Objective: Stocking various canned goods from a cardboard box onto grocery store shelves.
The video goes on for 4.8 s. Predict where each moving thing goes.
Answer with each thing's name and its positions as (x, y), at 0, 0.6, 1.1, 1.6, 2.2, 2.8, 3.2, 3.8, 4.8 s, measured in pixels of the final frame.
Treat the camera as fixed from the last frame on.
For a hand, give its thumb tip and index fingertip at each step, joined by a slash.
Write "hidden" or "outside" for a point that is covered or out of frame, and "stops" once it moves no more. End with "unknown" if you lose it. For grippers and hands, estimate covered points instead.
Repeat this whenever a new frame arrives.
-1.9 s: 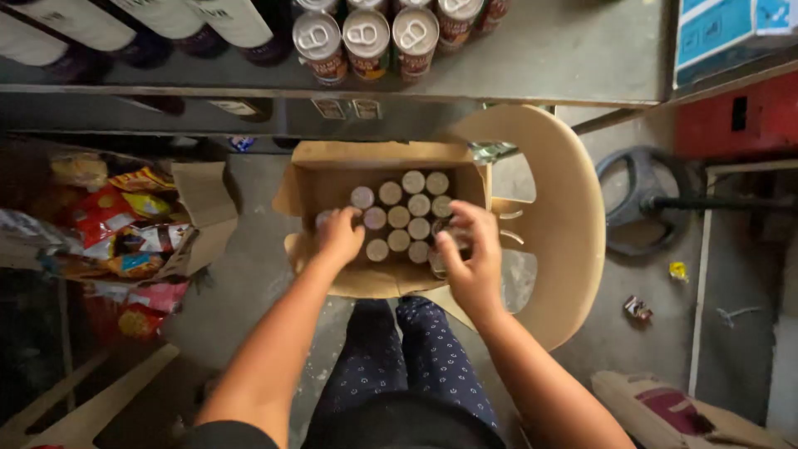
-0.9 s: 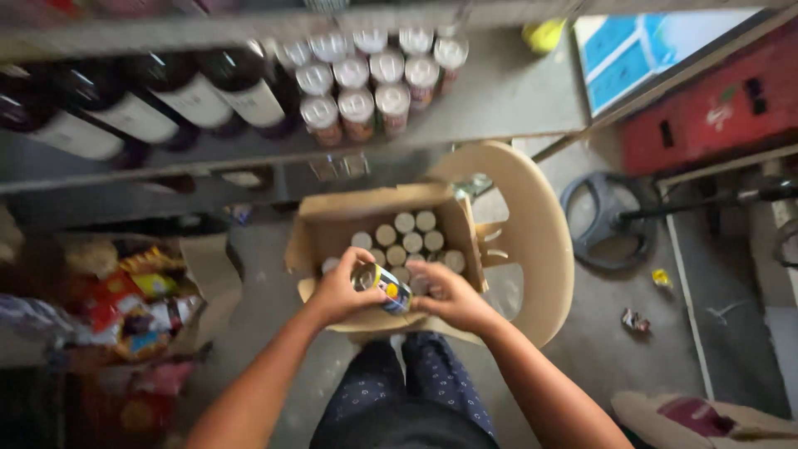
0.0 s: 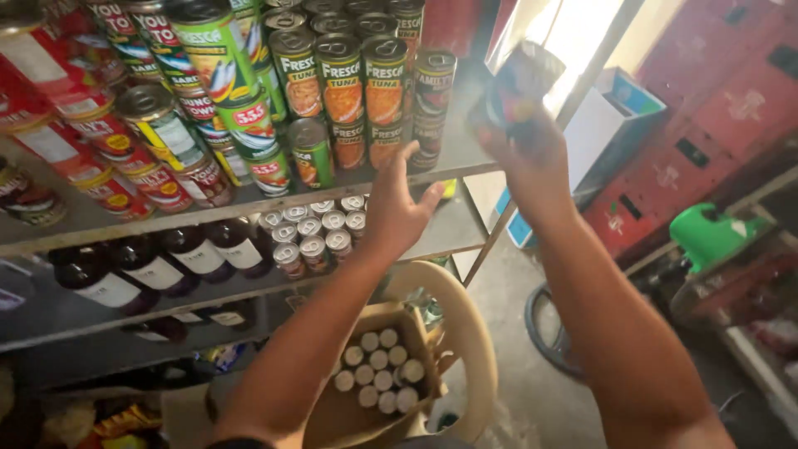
black Family's sardine can: (519, 90) (452, 20) (454, 24) (474, 12) outside outside (445, 5) hidden hidden
black Family's sardine can: (433, 85) (433, 85) (448, 89) (467, 75) (453, 40) (442, 24) (441, 40) hidden hidden
black Family's sardine can: (425, 142) (434, 137) (442, 134) (460, 121) (450, 85) (440, 65) (438, 76) hidden hidden
left hand: (438, 185)/(412, 142) (445, 164)/(418, 124) (449, 159)/(424, 118) (456, 131)/(442, 101) (459, 135)/(428, 92) (461, 136)/(431, 91) (456, 136)/(435, 102) (389, 264)/(389, 255) (358, 380)/(359, 368)
right hand: (485, 136)/(501, 114) (437, 65)/(451, 29) (444, 88)/(453, 59) (452, 111)/(469, 80) (443, 74)/(458, 53) (433, 54)/(447, 28) (445, 71)/(459, 51) (397, 262)/(390, 253) (384, 382)/(384, 375)

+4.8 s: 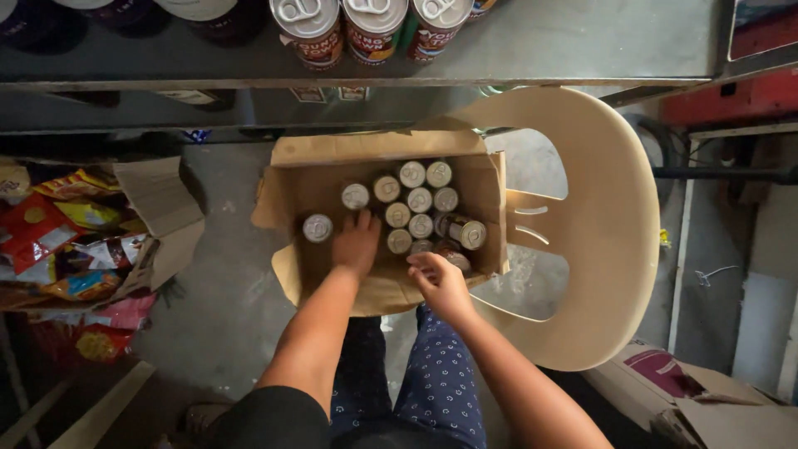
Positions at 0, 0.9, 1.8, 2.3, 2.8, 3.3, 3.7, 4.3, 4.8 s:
black Family's sardine can: (421, 251) (428, 257) (555, 326) (499, 280) (520, 265) (525, 267) (525, 269) (523, 270) (528, 278)
dark sardine can: (469, 233) (469, 233) (469, 233) (469, 233) (469, 233) (469, 233) (469, 233) (469, 233) (465, 253)
can with pale label panel: hidden (351, 199) (439, 300) (371, 255) (359, 254) stops
red sardine can: hidden (410, 242) (410, 242) (410, 242) (410, 242) (414, 264) stops
left hand: (371, 236)/(374, 221) (359, 202)/(362, 184) (444, 310)/(451, 247) (379, 268)/(373, 233) (423, 258)/(408, 237) (415, 259)/(413, 249) (400, 253)/(386, 243) (464, 252)/(446, 233) (449, 250)/(469, 235)
right hand: (411, 271)/(411, 259) (412, 271)/(417, 256) (535, 361)/(529, 302) (486, 296)/(487, 277) (508, 280)/(504, 262) (513, 280)/(515, 262) (511, 279)/(515, 264) (509, 278)/(517, 264) (510, 288)/(514, 273)

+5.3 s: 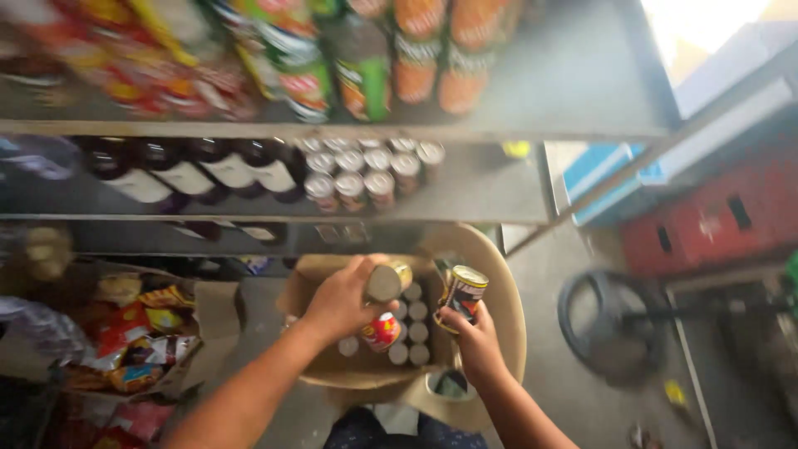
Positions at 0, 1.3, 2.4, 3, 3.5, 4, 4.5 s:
black Family's sardine can: (461, 297) (601, 17) (572, 48) (580, 51) (587, 54) (585, 25) outside
dark sardine can: (388, 282) (574, 104) (561, 109) (559, 130) (553, 123) (576, 91) (589, 36)
red Family's sardine can: (380, 329) (546, 173) outside outside outside outside outside
left hand: (395, 305)/(381, 259) (592, 109)/(539, 85) outside outside outside (584, 75)/(559, 6) (553, 110)/(546, 91)
right hand: (447, 311)/(451, 295) (566, 46)/outside (546, 80)/(558, 36) (544, 92)/(566, 30) (538, 97)/(562, 45) (556, 85)/(574, 52) (562, 38)/(595, 17)

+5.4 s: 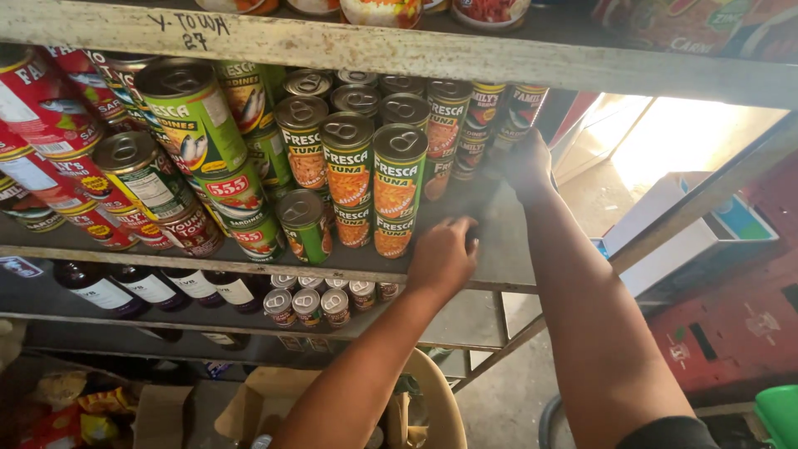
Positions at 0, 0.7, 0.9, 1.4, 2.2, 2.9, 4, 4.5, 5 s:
black Family's sardine can: hidden hidden hidden outside outside (370, 443) (515, 353) (524, 195) (499, 192)
dark sardine can: hidden hidden hidden hidden (325, 438) (332, 427) (434, 306) (471, 227) (468, 237)
left hand: (475, 242)/(472, 225) (469, 236)/(469, 218) (465, 273)/(477, 255) (334, 429)/(337, 422) outside/(335, 437) (332, 432)/(339, 414) (456, 331)/(434, 268) (489, 242)/(458, 198) (474, 229)/(460, 203)
right hand: (489, 152)/(519, 137) (513, 164)/(534, 142) (482, 256)/(509, 208) (376, 430)/(378, 415) outside/(363, 445) outside/(367, 445) (489, 358)/(525, 320) (485, 212)/(520, 182) (460, 210)/(503, 192)

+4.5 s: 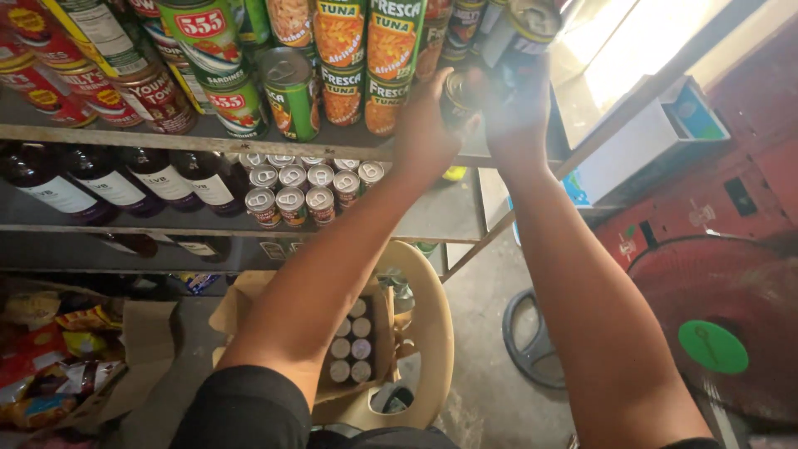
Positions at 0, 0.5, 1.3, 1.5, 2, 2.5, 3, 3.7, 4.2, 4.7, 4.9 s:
black Family's sardine can: (521, 40) (494, 42) (494, 47) hidden hidden hidden hidden (483, 48) (483, 48) (483, 48) (481, 60)
dark sardine can: (459, 100) (455, 112) (459, 113) hidden hidden hidden hidden (458, 116) (458, 112) (457, 101) (462, 104)
black Family's sardine can: hidden hidden hidden hidden (317, 301) (317, 307) (314, 320) (493, 205) outside outside outside
left hand: (476, 117)/(446, 67) (461, 103)/(448, 75) (453, 128)/(443, 84) (421, 184)/(425, 149) (318, 303)/(321, 292) (314, 321)/(315, 295) (305, 316)/(302, 300) (425, 206)/(410, 162) (479, 119)/(433, 67) (476, 108)/(439, 68) (478, 110)/(442, 70)
right hand: (475, 77)/(513, 43) (448, 79)/(494, 59) (447, 92)/(482, 61) (445, 146)/(496, 114) (345, 317)/(352, 306) (333, 351)/(339, 341) (331, 345)/(343, 320) (456, 234)/(488, 196) outside (471, 17)/outside (471, 47)/(509, 5)

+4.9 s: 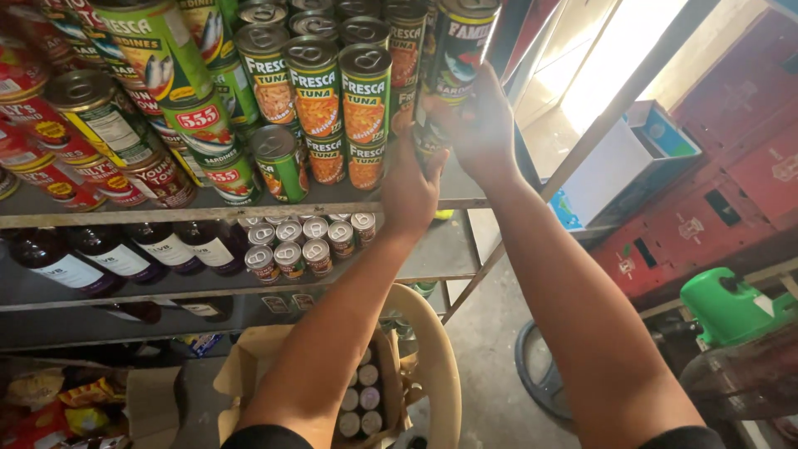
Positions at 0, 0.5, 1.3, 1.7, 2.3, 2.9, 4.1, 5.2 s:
can with pale label panel: hidden hidden hidden hidden hidden hidden (298, 396) (348, 393)
black Family's sardine can: (438, 115) (479, 99) (490, 68) (508, 54) (505, 35) (511, 21) hidden hidden
dark sardine can: (430, 150) (461, 138) (473, 111) (488, 105) (490, 85) (492, 73) hidden hidden
black Family's sardine can: (463, 47) (502, 35) (506, 18) (524, 18) hidden hidden hidden hidden
left hand: (446, 153)/(409, 122) (462, 151)/(435, 101) (474, 128)/(456, 81) (476, 115)/(467, 89) (479, 134)/(479, 108) (474, 127)/(475, 99) (349, 383)/(348, 377) (343, 381)/(333, 371)
right hand: (430, 103)/(457, 65) (454, 123)/(481, 87) (472, 82)/(499, 52) (488, 67)/(516, 50) (505, 35)/(503, 34) (524, 43)/(499, 39) (384, 367)/(383, 361) (351, 401)/(357, 366)

